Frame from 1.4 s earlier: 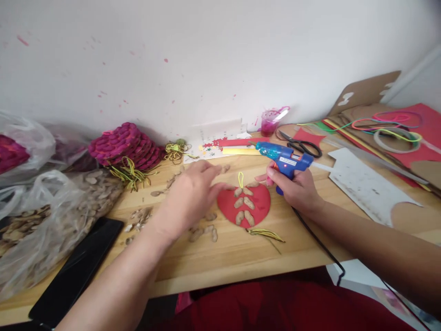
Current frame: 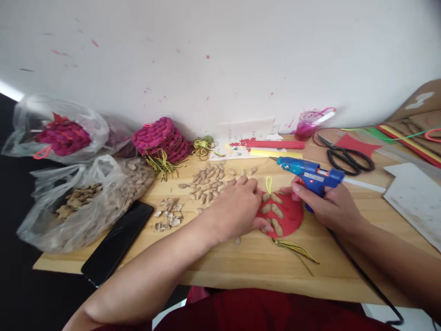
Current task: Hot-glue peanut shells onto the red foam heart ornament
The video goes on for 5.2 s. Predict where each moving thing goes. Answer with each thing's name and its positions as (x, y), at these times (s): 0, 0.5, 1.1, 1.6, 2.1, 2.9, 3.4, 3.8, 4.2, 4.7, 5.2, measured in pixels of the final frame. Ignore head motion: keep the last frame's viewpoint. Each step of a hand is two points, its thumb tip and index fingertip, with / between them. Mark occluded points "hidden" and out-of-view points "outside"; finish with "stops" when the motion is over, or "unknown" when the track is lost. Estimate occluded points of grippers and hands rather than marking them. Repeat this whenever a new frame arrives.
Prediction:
left hand: (272, 227)/(260, 201) (271, 229)/(259, 200) (271, 227)/(259, 202) (272, 227)/(260, 202) (272, 229)/(259, 200) (178, 183)/(181, 182) (178, 187)/(183, 185) (266, 247)/(261, 247) (239, 231)/(243, 225) (233, 229)/(239, 217) (204, 211)/(206, 205)
right hand: (292, 183)/(294, 190) (288, 183)/(295, 190) (290, 184)/(294, 189) (288, 184)/(295, 191) (288, 183)/(295, 189) (293, 185)/(297, 190) (295, 182)/(299, 191) (293, 185)/(295, 190) (297, 182)/(300, 185) (297, 182)/(301, 183) (299, 179)/(301, 182)

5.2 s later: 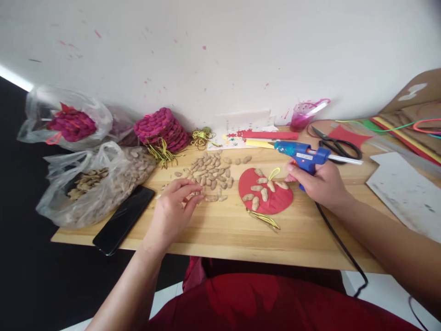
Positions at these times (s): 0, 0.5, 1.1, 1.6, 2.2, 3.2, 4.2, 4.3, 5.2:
left hand: (199, 193)/(202, 188) (207, 203)/(208, 198) (176, 182)/(180, 179) (185, 184)/(188, 178) (191, 186)/(193, 185) (187, 199)/(188, 200) (196, 190)/(199, 189) (202, 189)/(202, 191) (203, 187)/(205, 187)

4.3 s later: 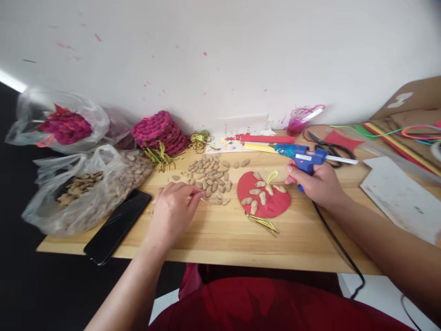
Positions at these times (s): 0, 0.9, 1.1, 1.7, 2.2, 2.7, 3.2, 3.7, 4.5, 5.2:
left hand: (199, 193)/(199, 195) (201, 190)/(203, 191) (206, 193)/(204, 191) (205, 192)/(204, 194) (206, 178)/(201, 187) (215, 182)/(221, 186) (217, 190)/(219, 195) (215, 186)/(215, 192) (195, 160)/(199, 159) (208, 174)/(211, 175)

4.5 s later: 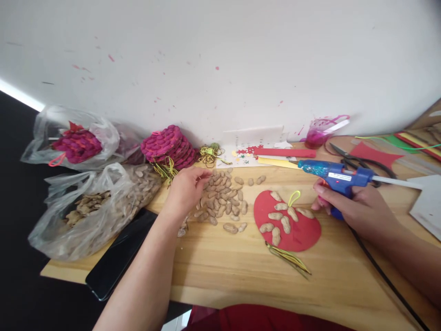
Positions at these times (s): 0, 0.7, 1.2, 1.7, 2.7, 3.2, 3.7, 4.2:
blue hot glue gun: (336, 177) (337, 178) (336, 177) (336, 178) (336, 176) (347, 174) stops
left hand: (206, 178)/(211, 176) (220, 193)/(224, 194) (225, 190)/(226, 190) (224, 195)/(229, 197) (214, 179)/(211, 184) (196, 170)/(196, 178) (182, 191)/(188, 189) (186, 188)/(191, 184)
right hand: (312, 184)/(317, 193) (310, 185)/(319, 194) (310, 187)/(319, 195) (310, 185)/(319, 198) (310, 186)/(321, 197) (316, 181)/(326, 188) stops

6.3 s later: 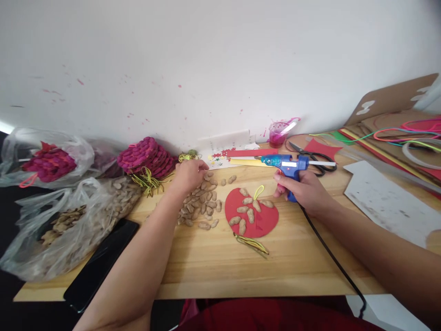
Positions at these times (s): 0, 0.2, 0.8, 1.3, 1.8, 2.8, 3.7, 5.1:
blue hot glue gun: (287, 165) (287, 166) (287, 166) (286, 166) (287, 167) (286, 167) (286, 168) (288, 181)
small peanut shell half: hidden hidden (228, 185) (230, 186) (235, 190) (236, 190) (236, 190) (239, 176)
left hand: (205, 170)/(207, 171) (209, 174)/(209, 174) (232, 187)/(232, 189) (233, 191)/(233, 192) (228, 184)/(229, 189) (234, 190)/(234, 191) (235, 190)/(235, 191) (240, 178)/(238, 182)
right hand: (270, 176)/(277, 179) (269, 176)/(277, 179) (272, 176)/(275, 180) (271, 176)/(275, 180) (270, 176)/(276, 181) (271, 179)/(275, 182) (270, 179)/(276, 183) (279, 192)/(275, 206)

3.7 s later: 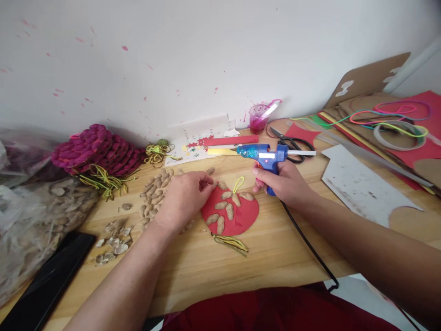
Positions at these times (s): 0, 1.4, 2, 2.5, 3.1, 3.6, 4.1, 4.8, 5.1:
blue hot glue gun: (265, 156) (268, 173) (267, 175) (266, 175) (266, 175) (266, 175) (266, 174) (268, 172) (265, 180)
small peanut shell half: (214, 184) (212, 170) (212, 171) (213, 172) (213, 171) (212, 171) (211, 171) (213, 173) (208, 167)
left hand: (212, 184)/(213, 185) (212, 173)/(212, 177) (212, 172)/(212, 177) (211, 173)/(212, 177) (212, 173)/(212, 177) (210, 173)/(211, 177) (209, 172)/(211, 176) (212, 175)/(212, 177) (208, 172)/(207, 172)
right hand: (249, 170)/(255, 174) (257, 187)/(253, 202) (255, 187)/(254, 202) (254, 188)/(256, 204) (253, 188)/(257, 204) (254, 188)/(258, 203) (255, 186)/(258, 203) (256, 183)/(258, 199) (254, 193)/(257, 208)

